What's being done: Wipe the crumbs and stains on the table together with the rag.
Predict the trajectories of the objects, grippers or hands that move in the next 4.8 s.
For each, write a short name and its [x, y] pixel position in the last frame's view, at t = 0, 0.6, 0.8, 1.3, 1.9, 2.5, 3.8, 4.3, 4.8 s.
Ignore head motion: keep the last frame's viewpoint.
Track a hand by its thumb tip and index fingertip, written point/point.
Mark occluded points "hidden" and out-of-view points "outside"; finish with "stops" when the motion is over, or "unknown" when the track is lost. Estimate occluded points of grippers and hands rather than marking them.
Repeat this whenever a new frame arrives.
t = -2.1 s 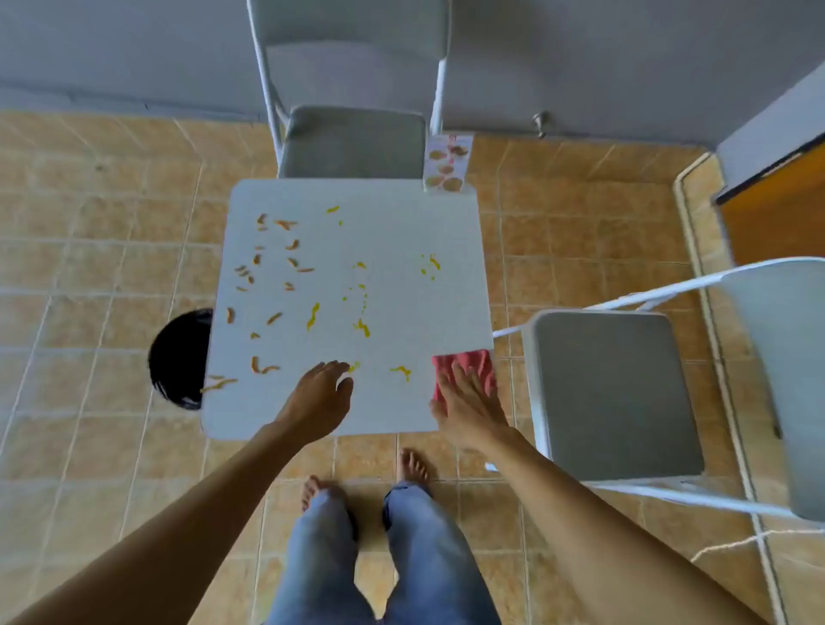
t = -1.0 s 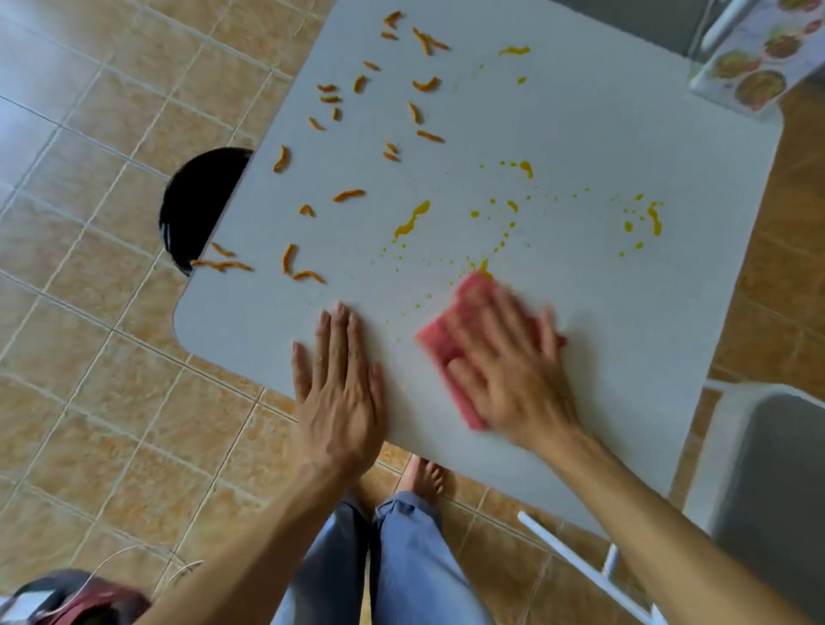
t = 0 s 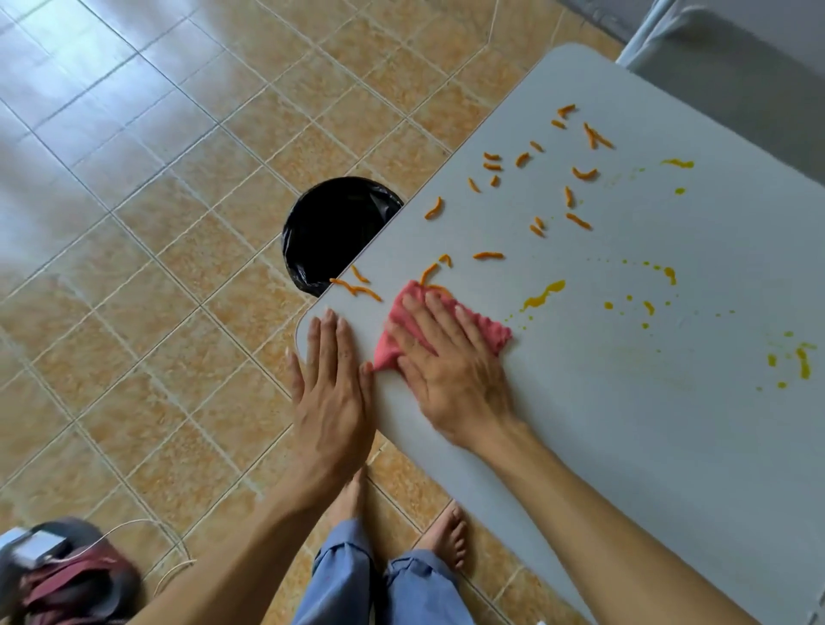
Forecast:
pink rag: [438, 338] [494, 329] [504, 311] [621, 327] [595, 351] [764, 569] outside [757, 263] [709, 186]
left hand: [363, 364]/[334, 322] [363, 384]/[357, 328] [390, 381]/[395, 321] [490, 311]/[497, 259] [532, 324]/[525, 275] [543, 326]/[547, 278] [631, 328]/[621, 282] [626, 327]/[617, 283] [560, 277]/[540, 235]
right hand: [405, 350]/[398, 311] [470, 335]/[489, 296] [470, 311]/[498, 275] [596, 319]/[609, 284] [554, 346]/[570, 306] [755, 547]/[806, 538] [820, 291]/outside [720, 248]/[732, 225] [678, 186]/[684, 156]

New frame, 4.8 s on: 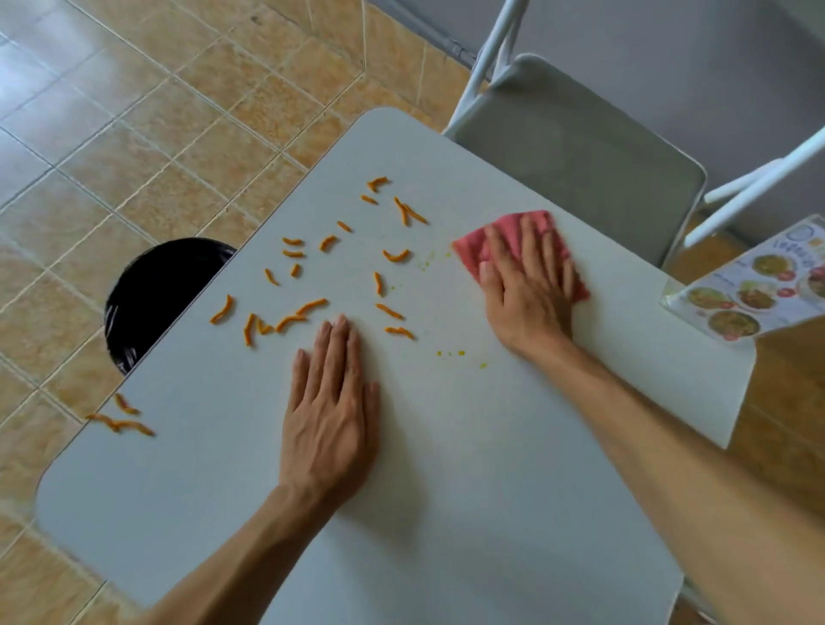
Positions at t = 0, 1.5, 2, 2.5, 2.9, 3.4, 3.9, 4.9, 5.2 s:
pink rag: [521, 262] [494, 235] [501, 381] [406, 332] [379, 319] [427, 361] [475, 451] [576, 561] [406, 440]
orange crumbs: [320, 277] [320, 277] [320, 277] [314, 275] [293, 277] stops
left hand: [366, 381]/[344, 332] [366, 385]/[345, 333] [366, 384]/[344, 333] [298, 433]/[283, 378] [296, 428]/[281, 377] [300, 430]/[284, 380] [391, 477]/[380, 414] [385, 491]/[379, 426] [221, 505]/[204, 441]
right hand: [490, 264]/[499, 228] [469, 231]/[491, 196] [465, 374]/[500, 347] [374, 351]/[382, 305] [366, 340]/[352, 297] [394, 375]/[409, 327] [452, 472]/[446, 417] [551, 561]/[571, 512] [368, 463]/[371, 406]

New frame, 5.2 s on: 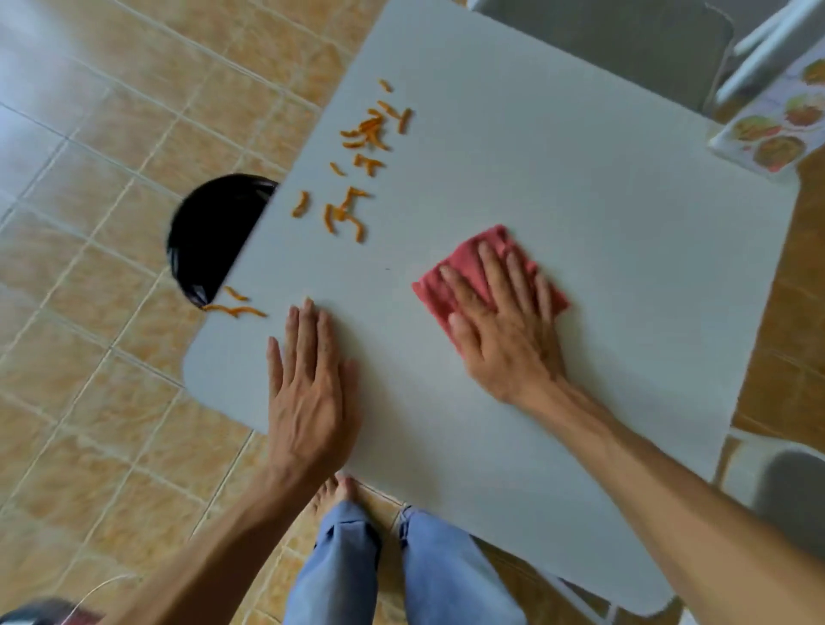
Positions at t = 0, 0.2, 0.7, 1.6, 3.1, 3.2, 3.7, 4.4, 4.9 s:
pink rag: [489, 294] [486, 263] [400, 316] [411, 372] [562, 501] [503, 471] [306, 396] [334, 261] [378, 270]
left hand: [343, 358]/[315, 312] [315, 372]/[290, 325] [317, 370]/[292, 324] [326, 375]/[299, 328] [481, 436]/[472, 385] [448, 442]/[440, 389] [174, 387]/[166, 342] [188, 380]/[189, 324] [239, 298]/[240, 248]
right hand: [458, 318]/[451, 271] [442, 260]/[469, 230] [361, 322]/[386, 281] [396, 398]/[391, 346] [531, 508]/[566, 468] [467, 502]/[479, 450] [264, 431]/[264, 377] [288, 256]/[332, 231] [338, 262]/[384, 238]

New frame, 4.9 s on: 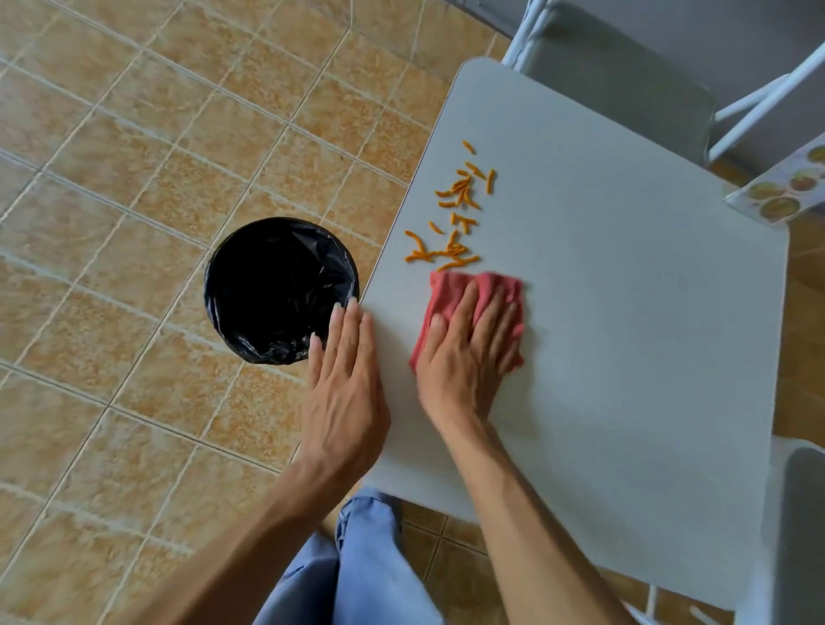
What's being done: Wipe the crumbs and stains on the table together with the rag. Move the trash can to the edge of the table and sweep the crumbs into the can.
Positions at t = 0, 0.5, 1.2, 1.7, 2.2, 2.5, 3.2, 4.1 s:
pink rag: [469, 322] [535, 321] [532, 139] [467, 190] [539, 294] [528, 327] stops
black trash can: [281, 290] [281, 290] [281, 290] [281, 290] [281, 290] [281, 290] [273, 281] [203, 244]
left hand: [364, 366]/[355, 315] [403, 290]/[366, 258] [406, 291]/[367, 258] [405, 293]/[366, 261] [402, 298]/[366, 263] [327, 288]/[307, 254] [206, 291]/[203, 250] [114, 270]/[114, 197]
right hand: [445, 320]/[480, 294] [516, 322]/[538, 287] [515, 140]/[518, 108] [467, 199]/[447, 171] [518, 295]/[543, 270] [468, 276]/[488, 256] [313, 288]/[340, 262] [289, 263]/[298, 218]

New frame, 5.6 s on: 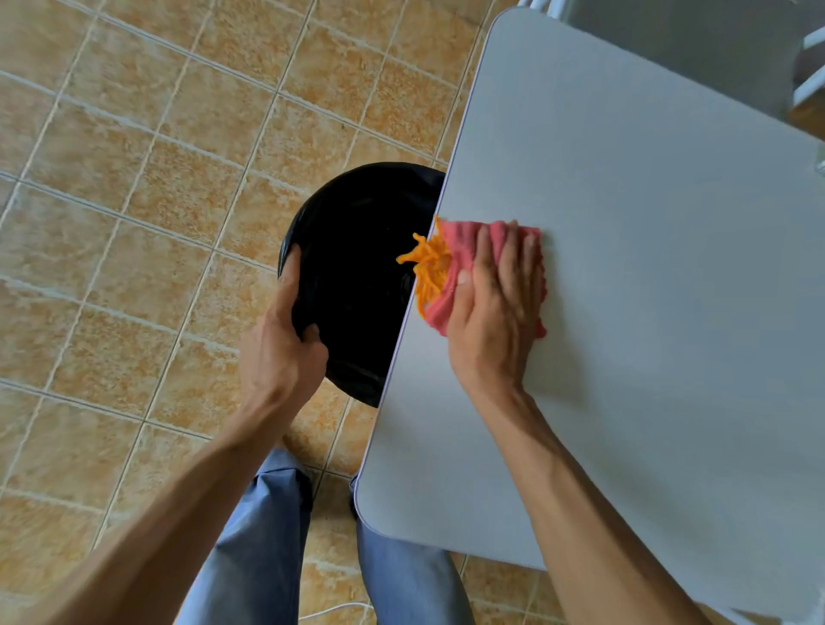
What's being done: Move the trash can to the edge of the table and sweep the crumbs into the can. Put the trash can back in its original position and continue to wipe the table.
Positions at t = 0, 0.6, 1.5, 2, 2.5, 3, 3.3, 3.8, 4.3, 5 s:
pink rag: [487, 278] [531, 287] [512, 274] [512, 274] [512, 274] [512, 274] [500, 255] [491, 176] [560, 147] [454, 313]
black trash can: [374, 281] [355, 289] [277, 291] [239, 286] [297, 266] stops
orange crumbs: [428, 265] [332, 302] [253, 301] [220, 300] [281, 278] [300, 274] stops
left hand: [308, 334]/[290, 240] [280, 343]/[260, 250] [186, 343]/[159, 251] [152, 321]/[136, 251] [232, 285]/[225, 233] [297, 264]/[282, 210] [422, 302]/[415, 248] [446, 336]/[428, 284] [447, 336]/[429, 284] [401, 410]/[391, 332]
right hand: [474, 271]/[494, 231] [517, 282]/[543, 250] [327, 272]/[330, 217] [326, 307]/[318, 236] [356, 294]/[368, 239] [392, 200]/[387, 179] [476, 247]/[494, 206] [480, 188]/[469, 141] [541, 143]/[559, 101] [445, 327]/[430, 276]

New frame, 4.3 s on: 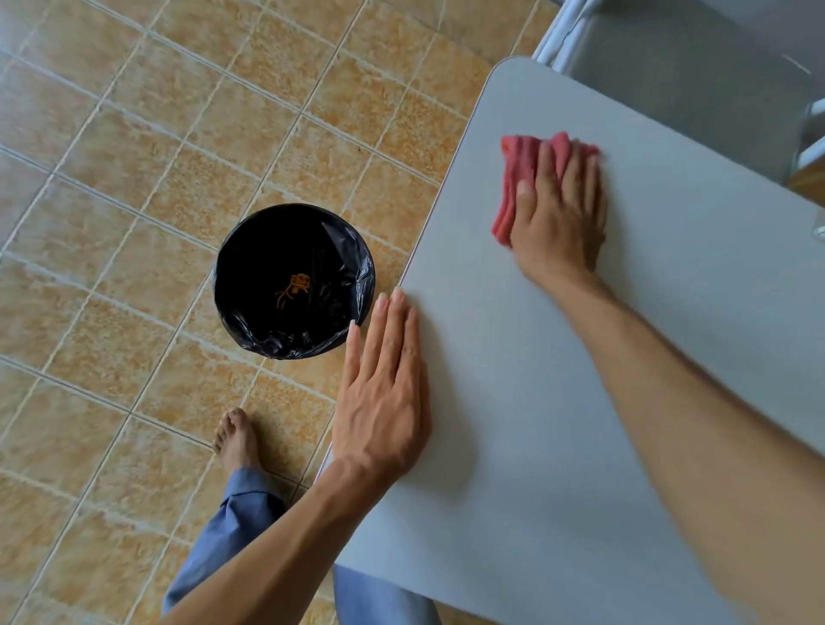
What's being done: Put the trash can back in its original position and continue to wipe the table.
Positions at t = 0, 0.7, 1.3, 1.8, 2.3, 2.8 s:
pink rag: [548, 189] [427, 340] [509, 319] [483, 455] outside [736, 604]
left hand: [414, 363]/[401, 309] [361, 432]/[358, 353] [360, 434]/[359, 354] [364, 433]/[363, 360] [625, 608]/[659, 546] [717, 624]/[735, 570]
right hand: [527, 184]/[549, 146] [412, 354]/[403, 302] [492, 318]/[514, 281] [508, 493]/[512, 420] outside outside/[758, 581]

